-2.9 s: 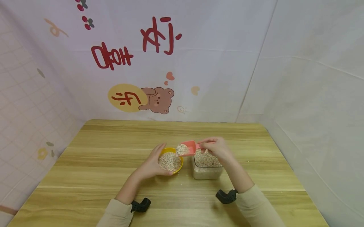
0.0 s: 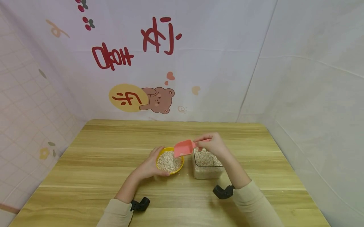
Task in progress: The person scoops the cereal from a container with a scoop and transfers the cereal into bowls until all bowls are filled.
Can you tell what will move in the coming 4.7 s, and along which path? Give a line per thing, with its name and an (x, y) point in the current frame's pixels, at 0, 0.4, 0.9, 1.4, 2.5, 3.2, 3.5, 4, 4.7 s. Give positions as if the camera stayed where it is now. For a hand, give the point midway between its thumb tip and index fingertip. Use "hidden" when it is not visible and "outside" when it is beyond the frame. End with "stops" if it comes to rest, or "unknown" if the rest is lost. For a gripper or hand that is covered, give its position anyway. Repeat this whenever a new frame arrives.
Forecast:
pink plastic scoop: (187, 148) (191, 146) (201, 144) (212, 146) (212, 155) (213, 159) (210, 159) (209, 159) (207, 156)
left hand: (167, 160) (169, 157) (178, 155) (189, 154) (200, 153) stops
right hand: (195, 144) (201, 143) (213, 143) (223, 144) (221, 154) (221, 157) (218, 158) (213, 158) (216, 153)

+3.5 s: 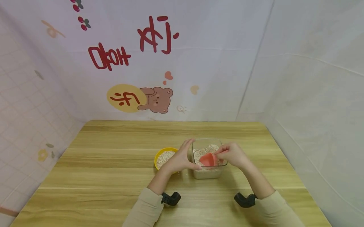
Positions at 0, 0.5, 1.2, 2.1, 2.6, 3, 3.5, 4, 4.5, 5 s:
pink plastic scoop: (209, 159) (207, 159) (206, 156) (211, 153) (211, 150) (208, 146) (195, 148) (189, 147) (183, 147) (180, 148)
right hand: (217, 158) (212, 158) (215, 153) (221, 151) (222, 148) (219, 144) (206, 146) (198, 144) (193, 144) (188, 144)

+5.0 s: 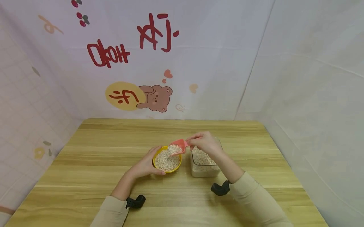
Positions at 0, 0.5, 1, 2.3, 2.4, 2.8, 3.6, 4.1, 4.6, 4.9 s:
pink plastic scoop: (179, 147) (179, 146) (179, 144) (191, 141) (193, 141) (200, 141) (208, 147) (208, 151) (208, 154) (208, 154)
right hand: (187, 142) (184, 141) (184, 140) (202, 138) (204, 138) (213, 139) (218, 144) (216, 149) stops

